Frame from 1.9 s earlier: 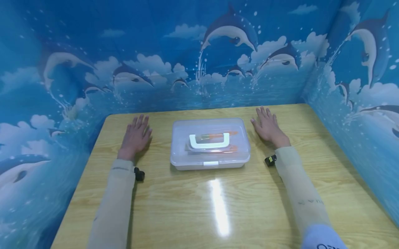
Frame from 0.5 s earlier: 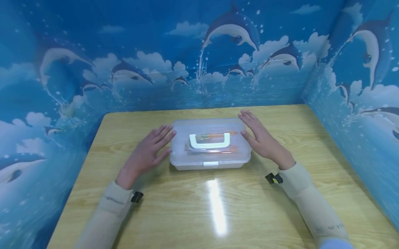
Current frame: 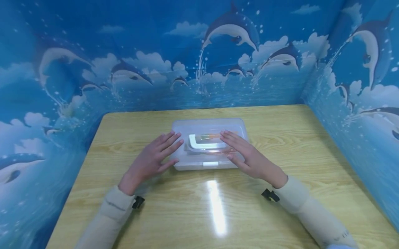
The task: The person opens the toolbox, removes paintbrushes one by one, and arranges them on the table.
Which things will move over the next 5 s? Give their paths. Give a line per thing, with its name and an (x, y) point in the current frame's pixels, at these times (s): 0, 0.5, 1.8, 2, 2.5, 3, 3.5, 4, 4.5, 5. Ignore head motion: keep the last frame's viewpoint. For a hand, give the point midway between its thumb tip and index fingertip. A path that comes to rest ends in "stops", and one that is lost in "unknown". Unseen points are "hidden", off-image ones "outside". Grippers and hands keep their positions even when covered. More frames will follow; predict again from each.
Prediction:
right hand: (223, 147) (206, 174) (205, 181) (206, 180) (208, 176) (212, 171) stops

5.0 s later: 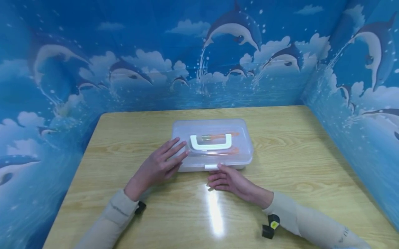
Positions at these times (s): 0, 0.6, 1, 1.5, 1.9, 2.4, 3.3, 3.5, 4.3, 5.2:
right hand: (213, 170) (213, 173) (215, 175) (215, 179) (217, 178) (223, 178) (238, 154) (238, 153) stops

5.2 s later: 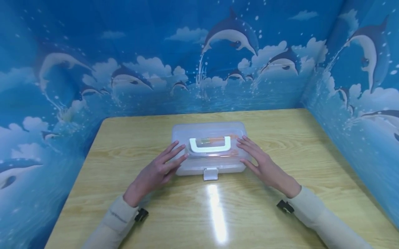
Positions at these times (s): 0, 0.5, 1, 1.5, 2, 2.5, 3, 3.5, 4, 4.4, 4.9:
left hand: (183, 162) (183, 160) (184, 157) (181, 162) (176, 172) (172, 176) (171, 177) (167, 180) stops
right hand: (239, 154) (238, 156) (240, 154) (239, 148) (239, 143) (239, 140) (239, 137) (240, 133) (239, 126) (240, 123) (241, 118)

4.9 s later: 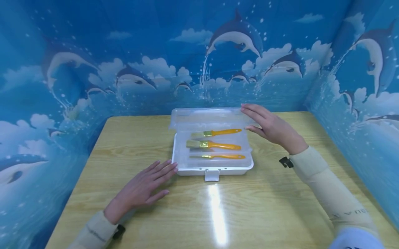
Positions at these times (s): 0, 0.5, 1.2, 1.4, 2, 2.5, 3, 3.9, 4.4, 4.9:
translucent plastic toolbox: (212, 142) (212, 142) (211, 140) (211, 139) (212, 138) (212, 137) stops
right hand: (244, 120) (243, 117) (241, 111) (242, 109) (242, 106) (241, 102) (241, 96) (240, 93) (240, 89) (238, 89)

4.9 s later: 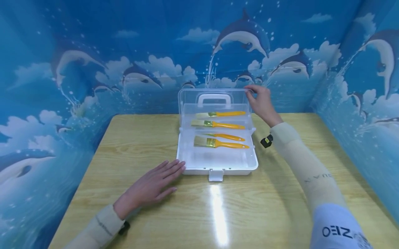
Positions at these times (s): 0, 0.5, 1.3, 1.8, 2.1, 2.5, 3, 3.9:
right hand: (244, 89) (241, 90) (241, 92) (238, 99) (237, 103) (237, 106) stops

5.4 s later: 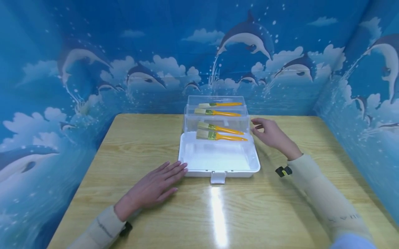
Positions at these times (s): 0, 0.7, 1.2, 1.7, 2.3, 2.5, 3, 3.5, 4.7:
right hand: (251, 125) (245, 134) (237, 139) (233, 139) (227, 137) (226, 136) (224, 139) (222, 138) (222, 136)

